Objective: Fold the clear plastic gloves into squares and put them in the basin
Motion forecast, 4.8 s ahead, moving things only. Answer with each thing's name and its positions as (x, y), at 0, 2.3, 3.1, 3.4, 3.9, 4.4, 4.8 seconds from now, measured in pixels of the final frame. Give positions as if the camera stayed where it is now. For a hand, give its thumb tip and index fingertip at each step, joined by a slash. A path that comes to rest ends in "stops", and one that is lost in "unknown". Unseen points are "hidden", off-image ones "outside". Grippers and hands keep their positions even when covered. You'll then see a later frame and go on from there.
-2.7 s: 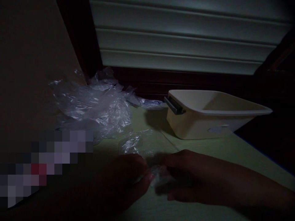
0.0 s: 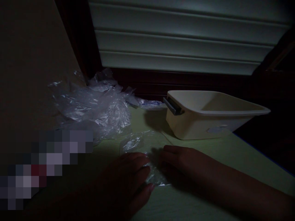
clear plastic glove: (150, 158) (154, 185) (155, 185) (155, 186) (153, 184) (154, 183) (152, 184)
left hand: (152, 184)/(153, 178) (139, 165)/(140, 163) (137, 151)/(138, 155) (131, 144)/(134, 138) (131, 146)/(132, 139) (129, 145)/(132, 144) (125, 144)/(127, 147)
right hand: (166, 166)/(160, 169) (161, 157)/(158, 162) (164, 142)/(157, 139) (166, 140)/(163, 142) (166, 141)/(162, 142) (165, 139)/(161, 140) (160, 141)/(157, 142)

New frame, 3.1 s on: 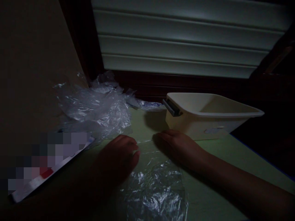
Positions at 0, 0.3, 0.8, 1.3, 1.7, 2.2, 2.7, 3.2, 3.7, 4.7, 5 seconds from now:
clear plastic glove: (154, 183) (154, 184) (152, 182) (153, 181) (151, 183) (151, 176) (148, 174) (147, 171) (149, 174) (146, 173) (147, 169)
left hand: (137, 150)/(139, 154) (131, 144)/(134, 137) (132, 146)/(133, 139) (130, 145)/(132, 144) (126, 143)/(128, 147) (132, 148)/(130, 137) (129, 147)/(129, 148) (127, 148)/(127, 149) (124, 148)/(128, 153) (124, 148)/(128, 151) (121, 150)/(125, 154)
right hand: (163, 142)/(157, 140) (165, 140)/(162, 142) (165, 141)/(162, 143) (164, 139)/(161, 140) (159, 141)/(156, 142) (163, 135)/(161, 137) (158, 142)/(158, 128) (163, 144)/(161, 143) (167, 145)/(161, 147) (162, 147)/(163, 151) (162, 147)/(163, 152)

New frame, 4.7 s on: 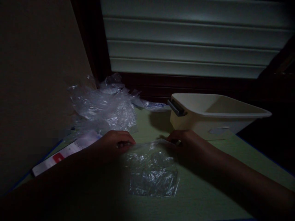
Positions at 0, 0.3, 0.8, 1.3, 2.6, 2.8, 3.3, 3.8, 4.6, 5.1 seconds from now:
clear plastic glove: (152, 169) (153, 166) (152, 166) (151, 166) (150, 164) (148, 165) (148, 163) (149, 159) (149, 154) (151, 154)
right hand: (167, 145)/(168, 149) (167, 145)/(168, 150) (170, 151)/(173, 158) (168, 153)/(165, 156) (173, 147)/(171, 152) (167, 143)/(166, 146) (165, 144)/(165, 145) (170, 141)/(169, 144) (165, 146)/(165, 131) (166, 148)/(169, 147)

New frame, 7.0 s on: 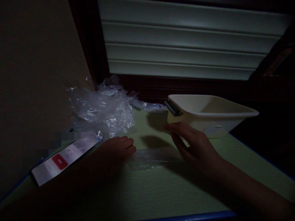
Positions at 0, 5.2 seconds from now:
clear plastic glove: (152, 158) (146, 159)
left hand: (124, 154)/(126, 160) (130, 167)/(141, 168)
right hand: (172, 137)/(159, 129) (156, 165)/(151, 166)

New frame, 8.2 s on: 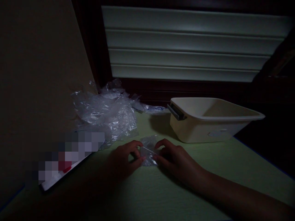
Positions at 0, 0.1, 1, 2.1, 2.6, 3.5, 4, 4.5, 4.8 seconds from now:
clear plastic glove: (149, 151) (149, 151) (148, 150) (149, 149) (149, 151) (150, 165) (148, 165) (147, 168) (146, 168)
left hand: (142, 158)/(143, 148) (141, 159)/(143, 145) (144, 161)/(146, 163) (139, 157)/(145, 156) (140, 157)/(143, 157) (142, 158)/(139, 165) (141, 157)/(145, 151) (140, 157)/(142, 162) (138, 159)/(141, 160)

